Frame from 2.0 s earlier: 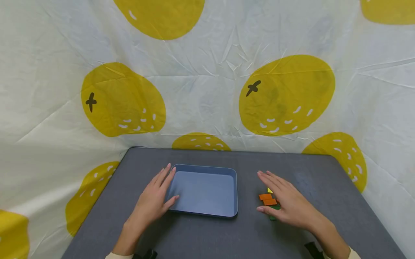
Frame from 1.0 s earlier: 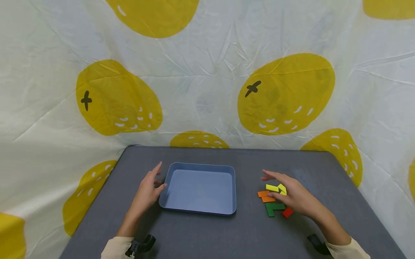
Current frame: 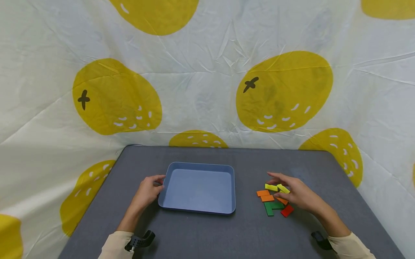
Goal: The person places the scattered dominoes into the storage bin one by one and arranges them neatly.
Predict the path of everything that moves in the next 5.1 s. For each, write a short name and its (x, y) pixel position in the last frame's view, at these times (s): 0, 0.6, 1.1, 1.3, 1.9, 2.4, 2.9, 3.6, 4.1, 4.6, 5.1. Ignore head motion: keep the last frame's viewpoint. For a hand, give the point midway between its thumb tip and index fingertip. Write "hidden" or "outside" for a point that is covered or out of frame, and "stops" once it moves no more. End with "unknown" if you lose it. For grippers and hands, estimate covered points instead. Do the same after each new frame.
yellow domino: (271, 187) (271, 187) (271, 187) (271, 187) (269, 184) (268, 183) (268, 183) (266, 179) (258, 176) (247, 174) (237, 169)
right hand: (275, 187) (278, 190) (277, 190) (276, 189) (274, 185) (271, 186) (271, 186) (270, 182) (263, 179) (251, 178) (240, 174)

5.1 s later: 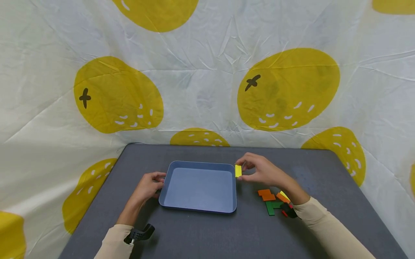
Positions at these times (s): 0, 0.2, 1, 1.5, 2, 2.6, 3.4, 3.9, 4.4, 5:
yellow domino: (238, 170) (233, 169) (218, 170) (210, 169) (198, 170) (185, 173) (178, 175) (174, 180) (173, 182) (174, 185)
right hand: (242, 174) (237, 172) (221, 172) (212, 172) (201, 173) (188, 175) (180, 178) (177, 182) (175, 184) (178, 180)

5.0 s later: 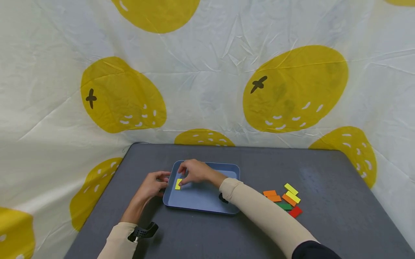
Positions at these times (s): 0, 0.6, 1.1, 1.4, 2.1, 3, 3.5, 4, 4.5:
right hand: (182, 180) (194, 179) (205, 179) (213, 179) (237, 177) (275, 180) (291, 186) (296, 191) (294, 187)

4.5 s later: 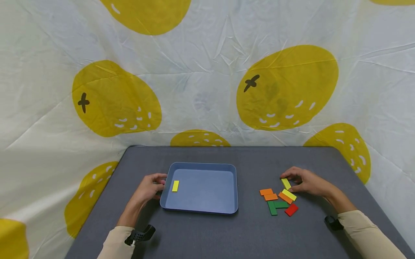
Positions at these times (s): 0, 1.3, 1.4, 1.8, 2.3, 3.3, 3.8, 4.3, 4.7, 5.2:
yellow domino: (286, 183) (278, 179) (277, 178) (272, 177) (264, 175) (249, 173) (239, 170) (228, 170) (217, 171) (205, 172)
right hand: (290, 184) (282, 180) (280, 180) (276, 179) (268, 177) (252, 175) (241, 173) (230, 173) (219, 175) (207, 176)

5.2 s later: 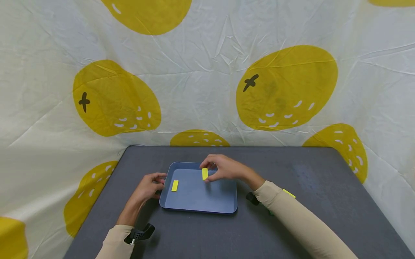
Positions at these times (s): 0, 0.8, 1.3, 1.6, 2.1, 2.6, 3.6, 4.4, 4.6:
yellow domino: (205, 173) (188, 176) (185, 178) (183, 180) (182, 183) stops
right hand: (207, 176) (190, 179) (187, 181) (185, 182) (183, 186) (182, 186) (185, 180) (207, 177) (216, 176)

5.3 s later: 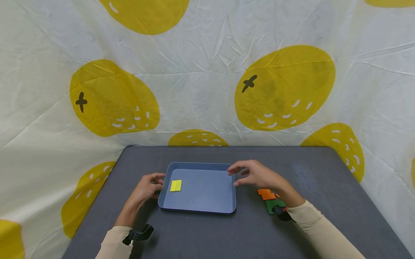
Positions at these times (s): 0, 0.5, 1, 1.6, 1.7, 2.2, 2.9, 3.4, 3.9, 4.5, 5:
yellow domino: (286, 195) (286, 195) (286, 195) (286, 195) (286, 195) (285, 195) (285, 192) (285, 191) (285, 190) (279, 185) (272, 183)
right hand: (235, 179) (254, 180) (270, 183) (286, 192) (287, 193) (290, 197) (288, 195) (289, 194) (289, 192) (284, 188) (277, 185)

